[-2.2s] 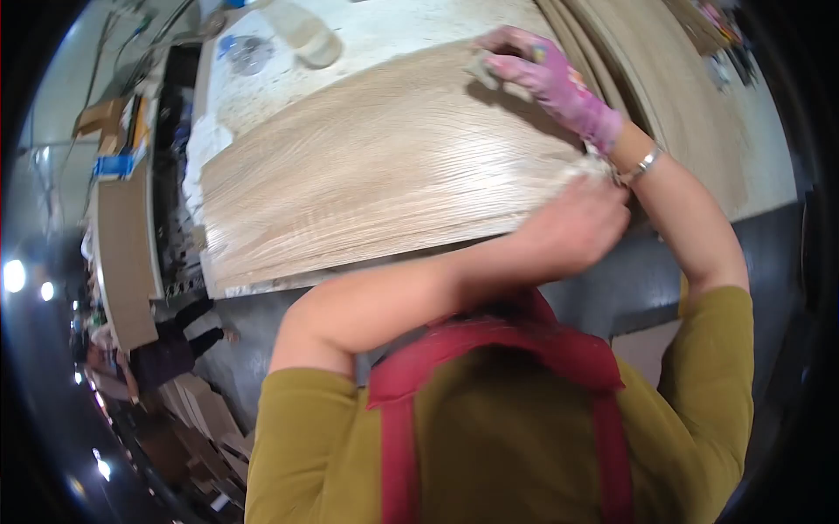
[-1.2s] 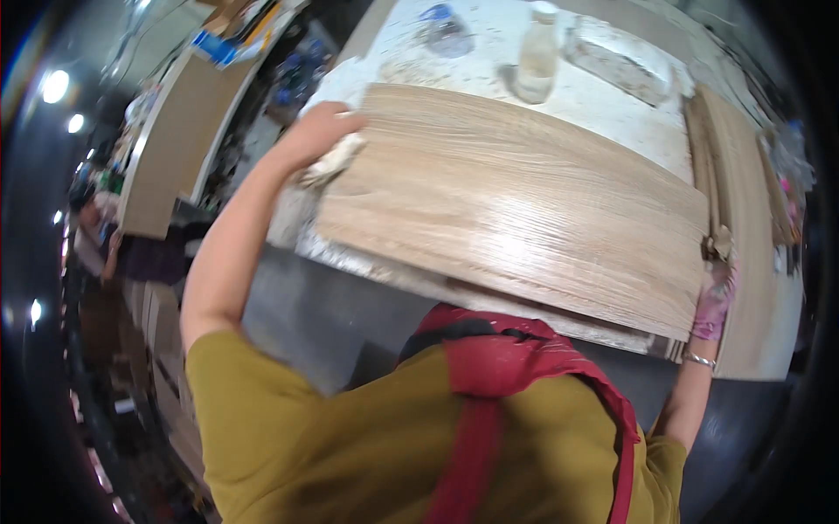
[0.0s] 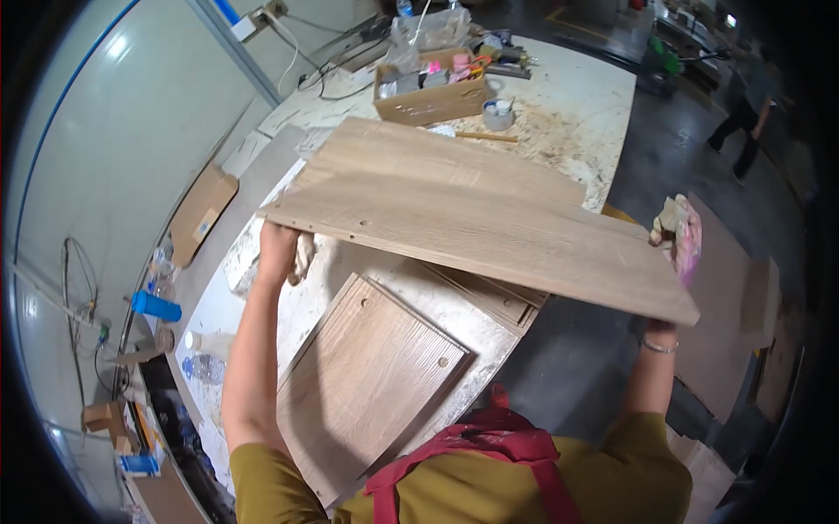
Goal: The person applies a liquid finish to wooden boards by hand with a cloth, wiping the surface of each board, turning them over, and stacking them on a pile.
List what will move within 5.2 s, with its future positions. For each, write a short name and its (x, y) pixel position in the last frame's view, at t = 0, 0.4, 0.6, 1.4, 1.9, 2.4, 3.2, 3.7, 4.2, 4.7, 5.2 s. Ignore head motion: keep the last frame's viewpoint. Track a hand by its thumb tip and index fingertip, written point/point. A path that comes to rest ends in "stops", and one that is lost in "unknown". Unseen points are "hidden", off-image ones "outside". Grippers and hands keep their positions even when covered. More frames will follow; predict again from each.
light oak board: (472, 229) (454, 224) (439, 213) (400, 216) stops
stained wiping cloth: (302, 255) (319, 271) (336, 248) (291, 479) (295, 477) (297, 482) (287, 491) (264, 458) (264, 462) (261, 468) (257, 466)
small putty-covered scraper: (671, 217) (607, 230) (565, 215) (273, 397) (232, 442) (244, 423) (361, 263) outside (311, 516) (330, 498) (493, 336)
left hand: (301, 218)/(302, 207) (341, 242)/(335, 243) (342, 211)/(340, 221) (308, 479)/(289, 464) (308, 479)/(291, 467) (307, 479)/(291, 466) (284, 482)/(272, 472) (261, 452)/(250, 440) (258, 452)/(248, 442) (254, 457)/(246, 447) (252, 459)/(246, 449)
right hand: (685, 222)/(677, 199) (608, 238)/(618, 219) (565, 221)/(572, 202) (270, 402)/(268, 381) (233, 447)/(230, 436) (244, 425)/(243, 419) (358, 263)/(355, 248) outside (315, 520)/(309, 520) (340, 500)/(340, 493) (487, 338)/(498, 323)

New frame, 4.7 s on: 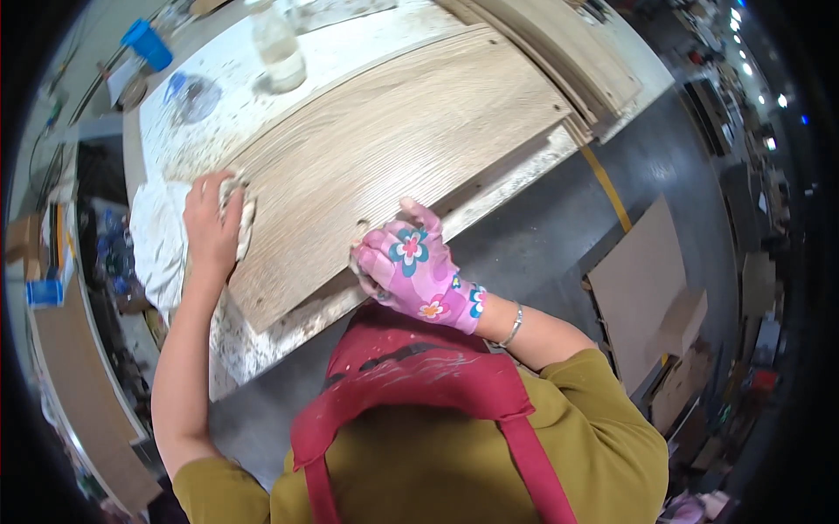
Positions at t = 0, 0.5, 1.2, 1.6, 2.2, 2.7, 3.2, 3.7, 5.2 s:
stained wiping cloth: (239, 216) (231, 215) (517, 106) (430, 172) (212, 204) (486, 46) (533, 104) (203, 219) (241, 364)
small putty-covered scraper: (359, 257) (580, 119) (537, 49) (528, 70) (539, 78) (528, 75) (583, 68) (559, 41) (585, 84)
left hand: (238, 192)/(230, 174) (229, 200)/(224, 184) (516, 124)/(520, 98) (454, 201)/(462, 162) (199, 188)/(187, 178) (498, 31)/(486, 29) (543, 132)/(548, 113) (198, 171)/(194, 172) (230, 370)/(213, 349)
right hand: (377, 259)/(381, 246) (576, 118)/(586, 111) (557, 51)/(539, 45) (543, 61)/(524, 54) (549, 68)/(532, 61) (537, 71)/(523, 63) (600, 72)/(588, 58) (570, 37)/(561, 32) (609, 80)/(593, 63)

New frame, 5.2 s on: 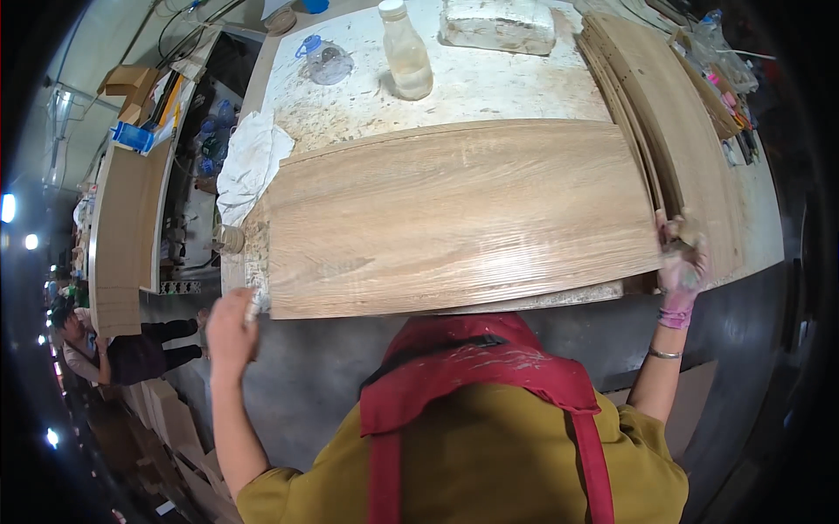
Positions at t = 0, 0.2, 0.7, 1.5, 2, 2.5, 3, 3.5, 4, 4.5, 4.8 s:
stained wiping cloth: (252, 310) (214, 275) (374, 214) (376, 220) (376, 218) (377, 218) (376, 219) (380, 219) (361, 238) (363, 235) (326, 203)
small putty-covered scraper: (679, 236) (663, 204) (326, 139) (289, 168) (299, 152) (278, 168) (280, 174) (382, 148) (596, 121) (559, 187) (339, 319)
left hand: (241, 309)/(237, 289) (233, 264)/(231, 253) (412, 231)/(407, 211) (418, 239)/(412, 218) (414, 242)/(409, 218) (416, 240)/(408, 223) (415, 241)/(409, 221) (405, 240)/(403, 220) (380, 240)/(381, 221) (382, 233)/(384, 215) (345, 202)/(344, 184)
right hand: (704, 245)/(699, 218) (678, 205)/(665, 187) (324, 141)/(322, 129) (294, 166)/(285, 158) (298, 130)/(298, 133) (274, 171)/(274, 160) (280, 173)/(276, 164) (384, 149)/(372, 142) (596, 124)/(585, 114) (569, 197)/(566, 164) (351, 330)/(335, 315)

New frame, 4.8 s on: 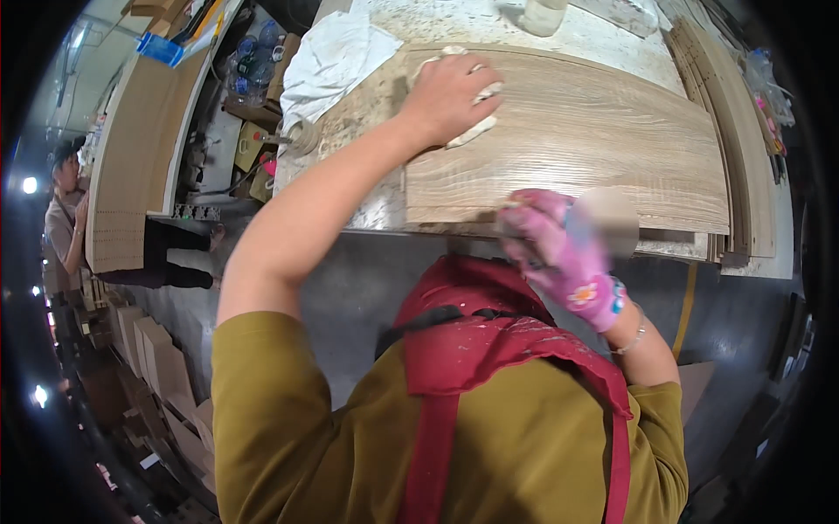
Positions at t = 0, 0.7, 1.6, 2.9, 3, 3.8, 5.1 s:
stained wiping cloth: (468, 98) (471, 103) (451, 113) (386, 216) (402, 208) (721, 259) (702, 214)
small putty-covered scraper: (506, 220) (431, 234) (645, 239) (704, 157) (704, 159) (704, 146) (702, 147)
left hand: (496, 101)/(494, 84) (498, 99)/(494, 78) (467, 97)/(472, 81) (377, 189)/(367, 167) (377, 184)/(366, 159) (726, 263)/(735, 256) (702, 249)/(709, 244)
right hand: (514, 237)/(508, 213) (454, 259)/(435, 241) (646, 251)/(646, 233) (711, 157)/(705, 140) (712, 159)/(706, 142) (710, 149)/(705, 135) (707, 150)/(704, 139)

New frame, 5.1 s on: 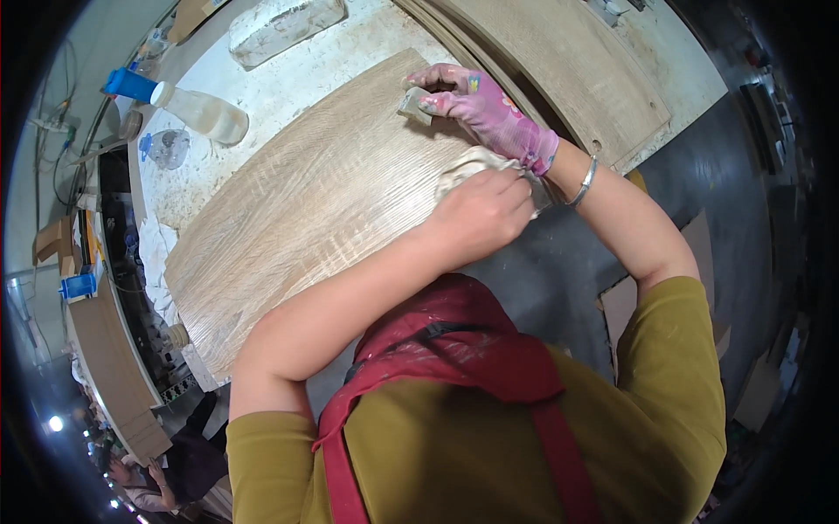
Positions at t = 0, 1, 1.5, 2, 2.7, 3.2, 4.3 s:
light oak board: (334, 216) (334, 216) (334, 216) (334, 216) (324, 190) (578, 43) (526, 16)
stained wiping cloth: (482, 177) (315, 297) (226, 395) (194, 327) (149, 348) (232, 43) (247, 136)
small putty-covered scraper: (416, 105) (443, 96) (450, 94) (482, 59) (542, 41) (770, 152) (655, 110)
left hand: (509, 220)/(518, 205) (349, 304)/(346, 287) (204, 393)/(205, 387) (179, 303)/(179, 296) (131, 317)/(132, 306) (231, 6)/outside (249, 74)/(268, 84)
right hand: (423, 102)/(415, 91) (452, 89)/(438, 72) (462, 86)/(448, 67) (490, 56)/(481, 42) (563, 50)/(541, 25) (775, 173)/(776, 159) (656, 110)/(661, 97)

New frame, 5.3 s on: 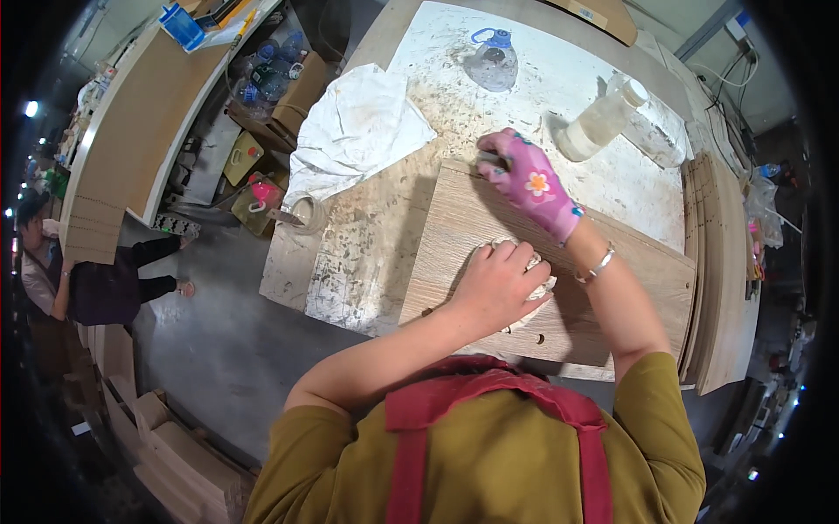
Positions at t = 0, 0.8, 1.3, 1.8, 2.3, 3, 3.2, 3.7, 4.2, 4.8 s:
stained wiping cloth: (520, 286) (510, 288) (515, 276) (534, 305) stops
small putty-covered scraper: (488, 160) (523, 174) (623, 195) (449, 175) (321, 191) (311, 183) (319, 182) (298, 183) (320, 182) (309, 189)
thin metal putty blade: hidden hidden hidden (283, 215) (281, 203) (281, 206) (279, 199) (274, 196) (278, 203) (276, 212)
left hand: (541, 296)/(538, 273) (530, 291)/(532, 267) (541, 310)/(550, 274) (253, 211)/(252, 207) (266, 201)/(267, 209) (258, 205)/(261, 213) (259, 199)/(260, 207) (265, 200)/(261, 206) (259, 209)/(261, 216) (259, 216)/(261, 225)
right hand: (475, 163)/(475, 146) (530, 175)/(532, 167) (638, 194)/(622, 183) (461, 161)/(439, 152) (321, 196)/(321, 177) (310, 180)/(311, 169) (321, 170)/(321, 171) (299, 179)/(303, 165) (324, 170)/(324, 169) (315, 186)/(311, 172)

